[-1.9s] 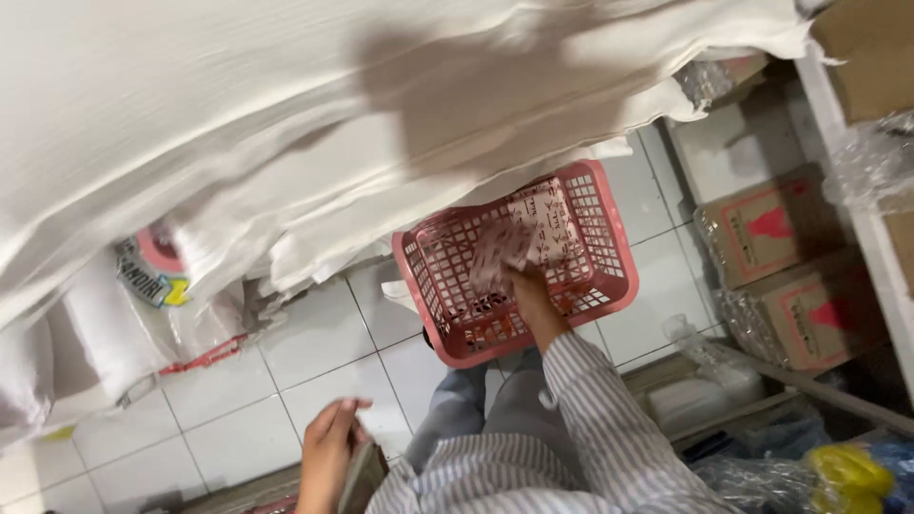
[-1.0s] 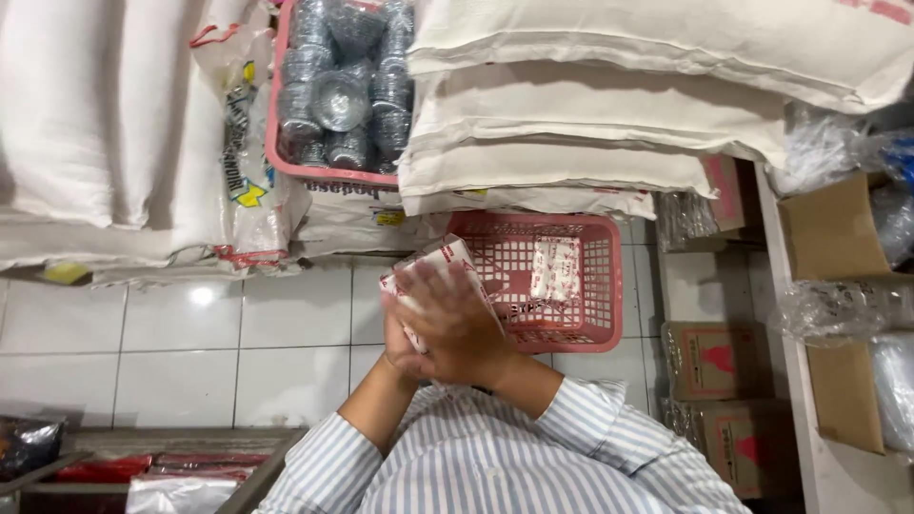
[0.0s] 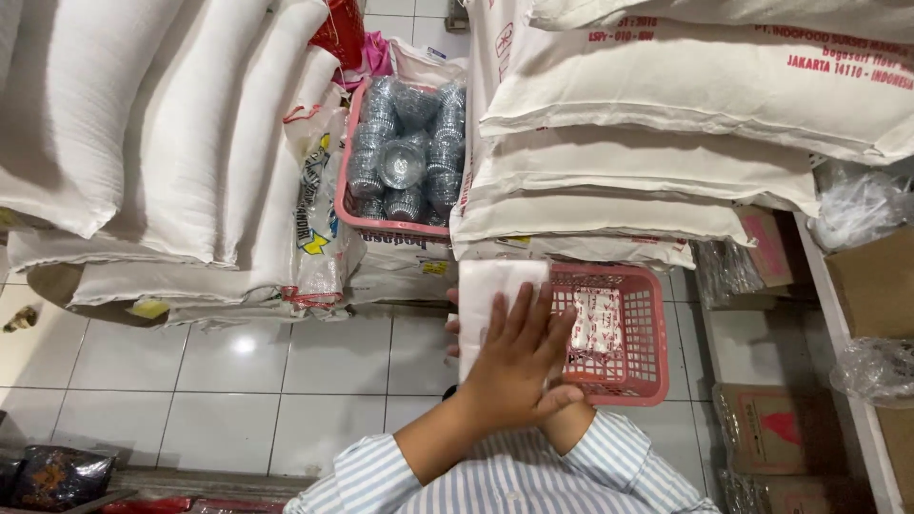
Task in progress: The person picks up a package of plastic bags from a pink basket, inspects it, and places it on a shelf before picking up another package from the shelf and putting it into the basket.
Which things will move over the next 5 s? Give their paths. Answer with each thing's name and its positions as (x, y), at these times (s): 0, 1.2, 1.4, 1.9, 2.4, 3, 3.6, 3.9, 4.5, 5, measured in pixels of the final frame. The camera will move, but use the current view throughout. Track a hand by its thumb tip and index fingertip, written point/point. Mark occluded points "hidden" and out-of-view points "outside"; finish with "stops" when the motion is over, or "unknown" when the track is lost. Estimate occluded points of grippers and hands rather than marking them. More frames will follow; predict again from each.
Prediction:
white plastic bag pack with red print: (500, 317) (496, 327) (524, 323) (527, 322) (536, 325) (771, 329) outside outside outside outside
left hand: (584, 391)/(570, 306) (476, 306)/(490, 304) (470, 297)/(487, 301) (457, 287)/(464, 292) (470, 272)/(478, 284) (514, 264)/(522, 272) (631, 291)/(628, 300) (623, 299)/(624, 307) (606, 307)/(604, 315) (592, 313)/(590, 320)
right hand: (553, 304)/(490, 276) (494, 377)/(485, 318) (558, 319)/(591, 276) (610, 308)/(602, 305) (610, 320)/(605, 310) (811, 364)/(801, 350) outside outside outside outside

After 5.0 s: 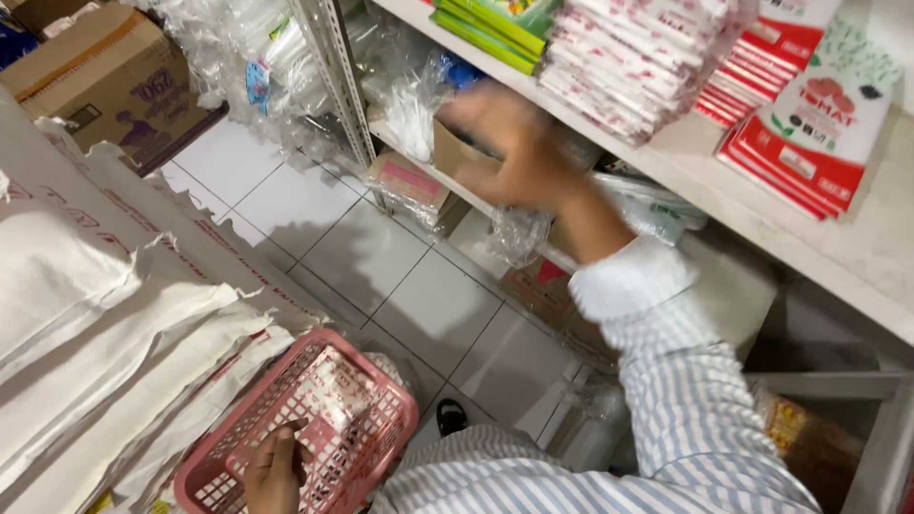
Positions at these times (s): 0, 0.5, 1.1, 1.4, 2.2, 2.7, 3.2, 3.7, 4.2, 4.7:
white plastic bag pack with red print: (331, 395) (331, 395) (334, 349) (297, 423) outside outside outside outside outside outside
left hand: (285, 434)/(301, 428) outside/(276, 511) outside outside outside outside outside outside outside outside
right hand: (463, 182)/(456, 120) (398, 380)/(398, 375) (352, 367)/(377, 346) (320, 428)/(325, 419) outside outside outside/(216, 493) (223, 507)/(224, 495) (274, 482)/(273, 479) (303, 476)/(301, 469)

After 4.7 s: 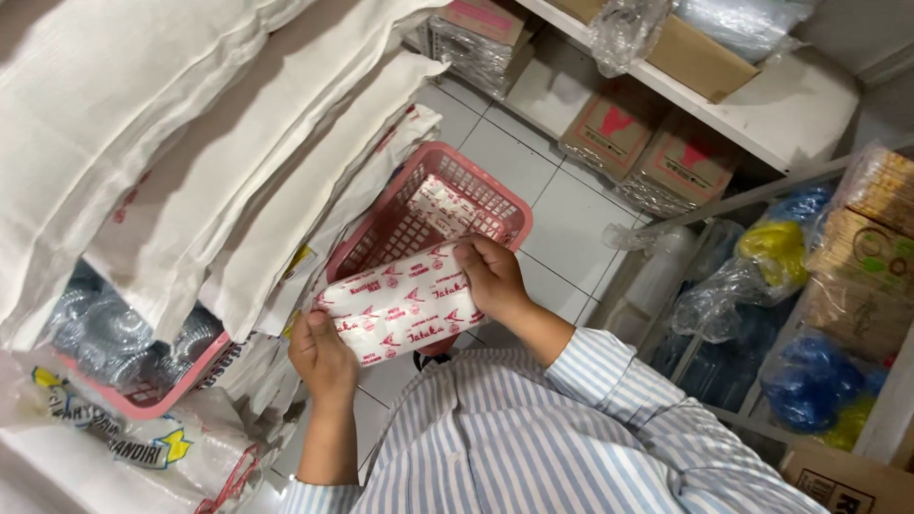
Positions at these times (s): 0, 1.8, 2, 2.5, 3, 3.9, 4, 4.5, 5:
white plastic bag pack with red print: (401, 303) outside stops
white plastic bag pack with red print: (443, 207) (443, 207) (443, 207) (443, 207) (444, 205) (434, 240) (425, 258) (453, 246) (463, 212)
left hand: (316, 312)/(334, 313) (418, 238)/(431, 240) (413, 239)/(431, 253) (363, 394)/(386, 398) (365, 422)/(380, 426) (382, 364)/(392, 359) (367, 340)/(380, 327) (385, 287)/(419, 218) (417, 257)/(436, 198)

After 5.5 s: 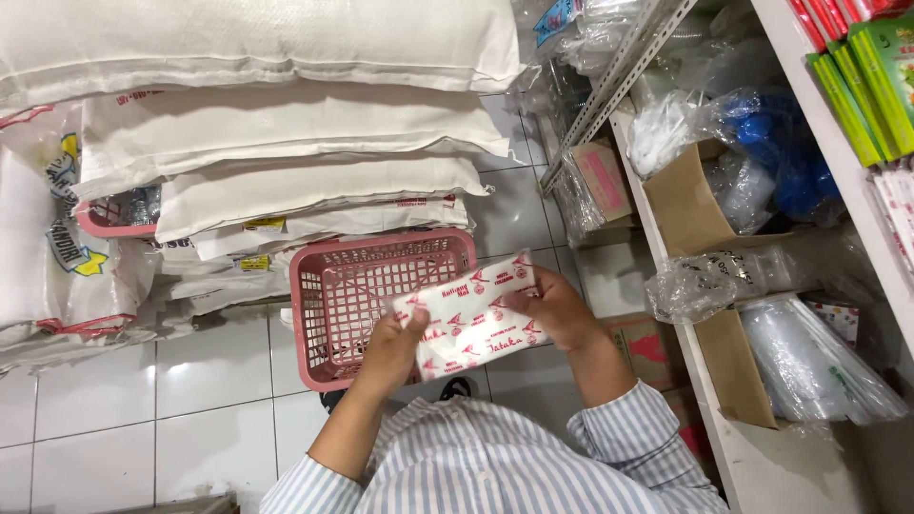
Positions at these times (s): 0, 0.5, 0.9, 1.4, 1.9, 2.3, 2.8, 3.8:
white plastic bag pack with red print: (471, 317) (427, 323) (392, 336) (244, 324) (323, 293) (456, 301) outside hidden
left hand: (419, 310)/(434, 303) (340, 298)/(443, 268) (350, 308)/(405, 281) (291, 299)/(355, 282) (333, 296)/(345, 281) (382, 283)/(388, 289) (455, 278)/(457, 295) (445, 313)/(444, 312)
right hand: (506, 300)/(500, 275) (438, 399)/(427, 382) (393, 364)/(389, 287) (312, 428)/(310, 317) (440, 323)/(438, 308) (503, 321)/(495, 313) outside (644, 304)/(642, 296)

